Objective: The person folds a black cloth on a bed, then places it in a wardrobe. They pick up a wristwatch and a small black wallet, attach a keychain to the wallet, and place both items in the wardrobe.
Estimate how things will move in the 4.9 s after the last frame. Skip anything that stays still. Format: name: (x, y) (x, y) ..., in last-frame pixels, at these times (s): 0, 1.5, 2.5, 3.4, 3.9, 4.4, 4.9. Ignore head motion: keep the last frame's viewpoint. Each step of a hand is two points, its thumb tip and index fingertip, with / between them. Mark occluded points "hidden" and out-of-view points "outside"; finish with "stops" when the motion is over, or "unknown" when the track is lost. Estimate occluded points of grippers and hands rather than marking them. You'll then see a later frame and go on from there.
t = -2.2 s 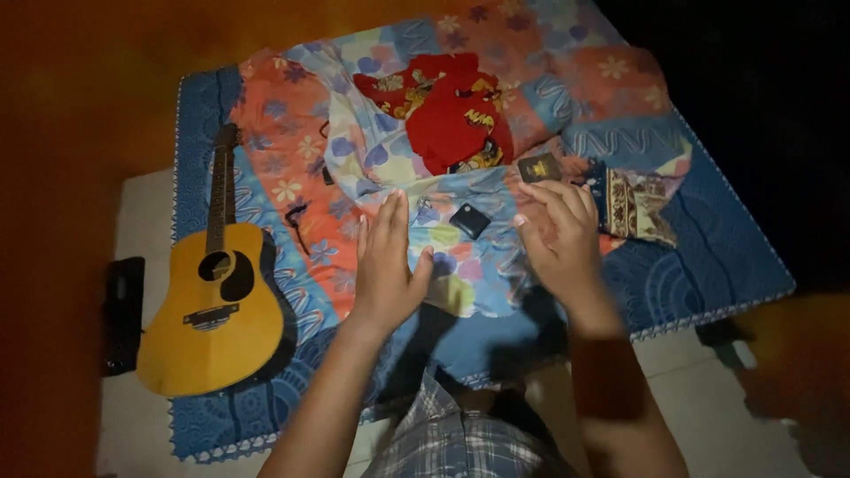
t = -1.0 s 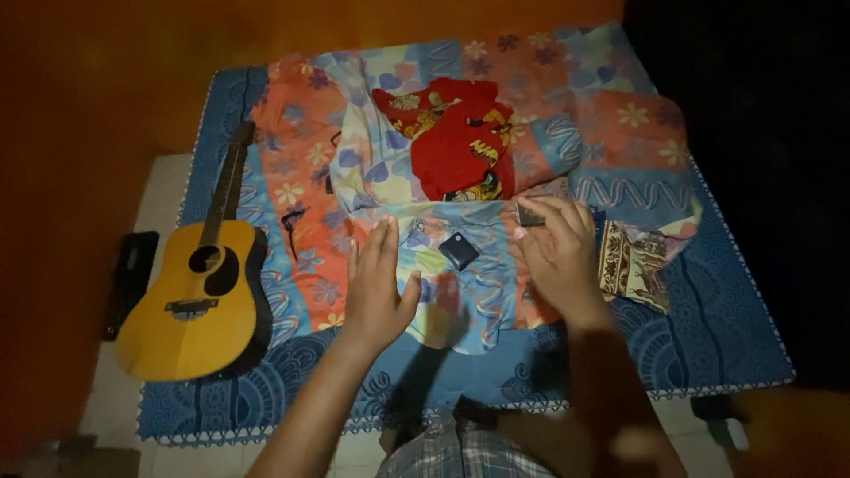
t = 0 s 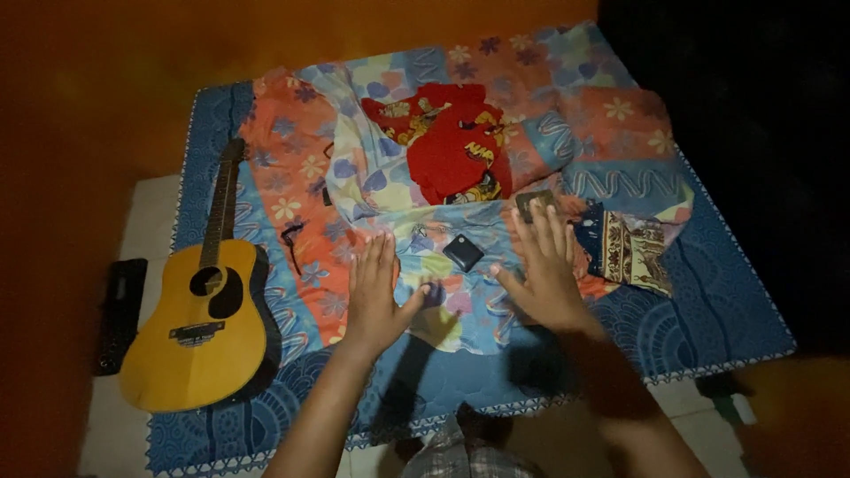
black wallet with silver chain: (462, 252) (462, 251) (453, 242) (431, 281) (438, 292) (458, 287) (475, 277)
left hand: (426, 290)/(391, 236) (457, 259)/(444, 243) (436, 238)/(424, 224) (388, 290)/(380, 266) (376, 282)/(395, 256) (402, 297)/(408, 288) (400, 296)/(402, 289)
right hand: (494, 267)/(515, 209) (471, 250)/(476, 243) (461, 243)/(470, 220) (447, 287)/(470, 238) (460, 288)/(479, 243) (486, 276)/(502, 236) (504, 268)/(524, 232)

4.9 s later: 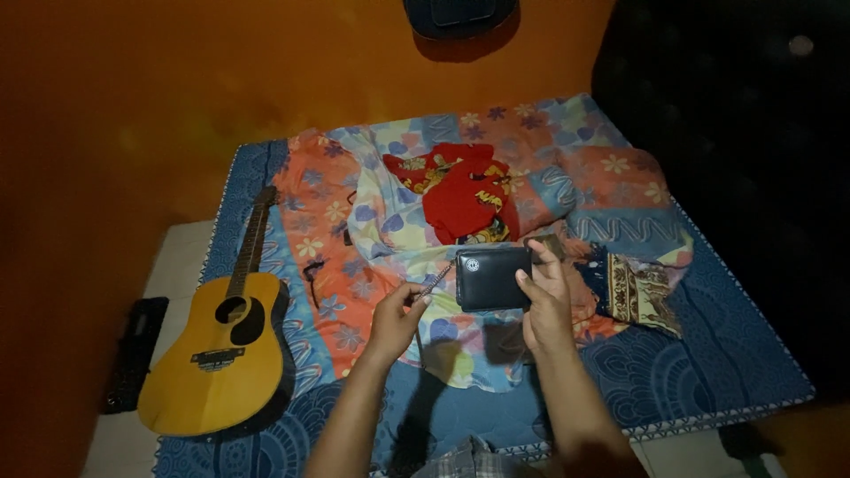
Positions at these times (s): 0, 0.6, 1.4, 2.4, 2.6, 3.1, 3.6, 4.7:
black wallet with silver chain: (493, 279) (512, 278) (507, 281) (501, 304) (502, 300) (493, 297) (471, 300) (472, 310)
left hand: (427, 298)/(428, 292) (413, 284)/(416, 283) (440, 299)/(439, 303) (446, 296)/(453, 302) (444, 299)/(445, 307) (439, 279)/(440, 285) (463, 282)/(460, 282) (452, 304)/(444, 294)
right hand: (518, 270)/(535, 242) (539, 273)/(554, 248) (528, 283)/(550, 261) (523, 294)/(535, 265) (527, 290)/(538, 262) (508, 290)/(520, 259) (497, 315)/(495, 279) (472, 305)/(476, 302)

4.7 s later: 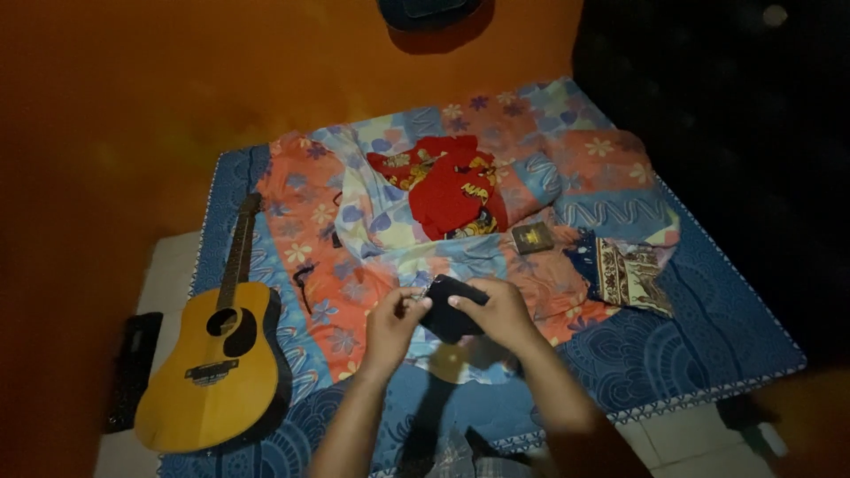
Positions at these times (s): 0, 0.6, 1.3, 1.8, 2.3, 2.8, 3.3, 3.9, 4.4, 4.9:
black wallet with silver chain: (452, 308) (440, 301) (432, 316) (412, 297) (426, 286) (435, 297) (463, 284) (475, 276) (448, 291) (409, 273)
left hand: (431, 303)/(423, 293) (442, 321)/(416, 276) (419, 299)/(428, 285) (391, 279)/(384, 257) (410, 294)/(407, 273) (409, 296)/(425, 278) (441, 310)/(430, 276) (442, 318)/(444, 319) (436, 291)/(435, 279) (403, 277)/(395, 271)
right hand: (450, 303)/(454, 300) (433, 289)/(432, 278) (436, 290)/(452, 263) (443, 312)/(439, 300) (449, 300)/(455, 276) (435, 311)/(441, 276) (468, 280)/(468, 268) (484, 267)/(485, 253) (447, 293)/(451, 273) (437, 332)/(441, 343)

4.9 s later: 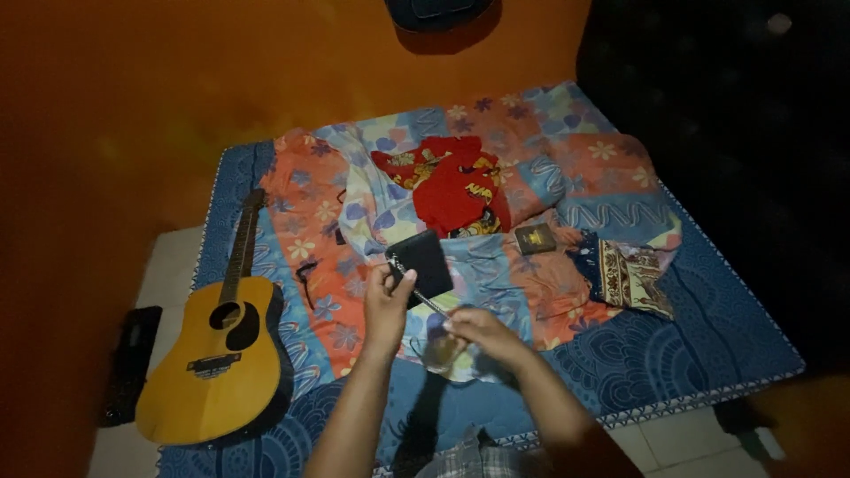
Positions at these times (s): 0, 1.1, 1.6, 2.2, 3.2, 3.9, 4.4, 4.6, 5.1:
black wallet with silver chain: (418, 268) (446, 322) (437, 323) (442, 336) (450, 323) (455, 322) (456, 325) (453, 320) (430, 296)
left hand: (413, 272)/(405, 266) (444, 308)/(440, 307) (436, 312)/(431, 308) (445, 320)/(441, 320) (444, 316)/(446, 310) (448, 311)/(451, 304) (458, 309)/(453, 307) (459, 308)/(450, 305) (431, 286)/(423, 286)
right hand: (445, 327)/(449, 338) (450, 317)/(449, 313) (457, 328)/(462, 323) (454, 314)/(442, 309) (454, 329)/(442, 298) (458, 313)/(461, 306) (464, 305)/(464, 302) (463, 304)/(458, 294) (462, 330)/(462, 309)

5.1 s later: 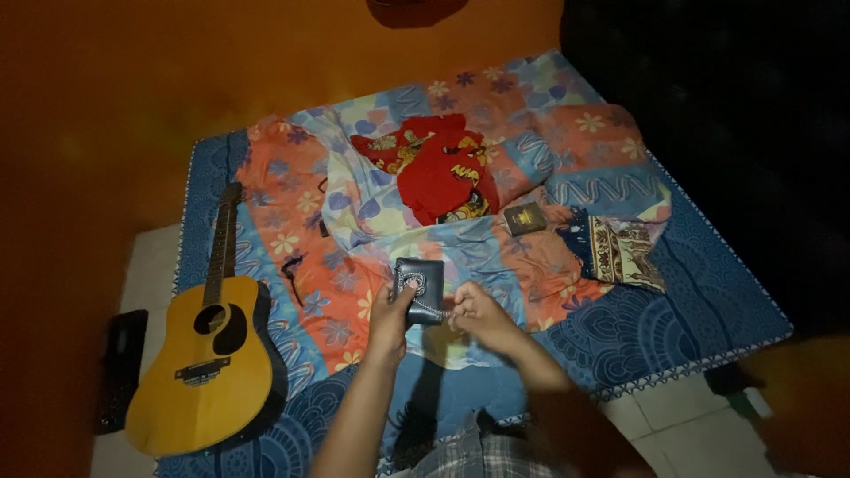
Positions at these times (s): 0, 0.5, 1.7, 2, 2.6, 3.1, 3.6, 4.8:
black wallet with silver chain: (418, 291) (435, 319) (467, 323) (474, 317) (481, 317) (463, 327) (404, 361) outside
left hand: (419, 281)/(411, 280) (444, 313)/(432, 300) (462, 306)/(462, 300) (465, 301)/(466, 295) (459, 304)/(466, 299) (439, 317)/(440, 314) (389, 362)/(381, 349) outside
right hand: (453, 324)/(452, 302) (455, 301)/(452, 285) (465, 305)/(463, 299) (484, 298)/(475, 294) (486, 301)/(479, 294) (472, 305)/(462, 294) (409, 347)/(399, 320) outside

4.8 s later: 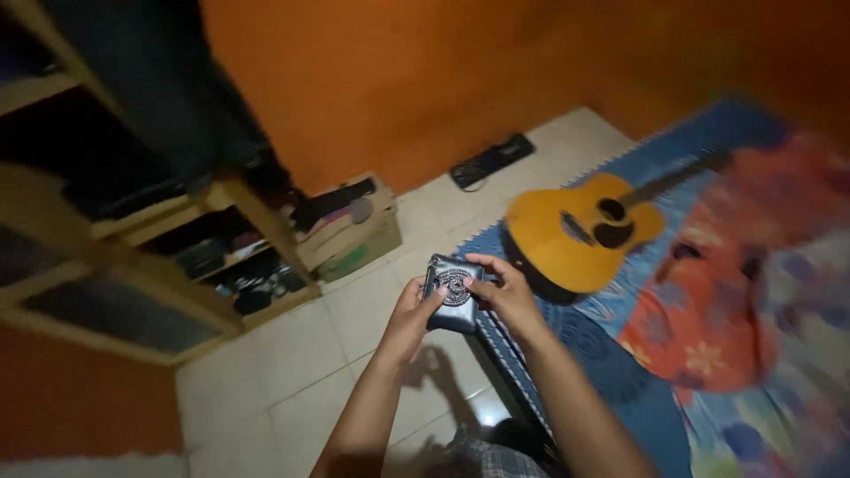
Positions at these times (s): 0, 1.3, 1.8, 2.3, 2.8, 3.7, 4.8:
black wallet with silver chain: (453, 293) (320, 220) (245, 233) (160, 241) (100, 204) outside outside
left hand: (447, 288)/(442, 276) (314, 214)/(306, 222) (232, 224)/(232, 237) (140, 256)/(148, 256) (69, 217)/(72, 220) outside outside
right hand: (463, 282)/(469, 257) (316, 207)/(320, 206) (253, 219)/(262, 208) (175, 228)/(190, 209) (133, 204)/(133, 180) (27, 102)/(30, 76) outside

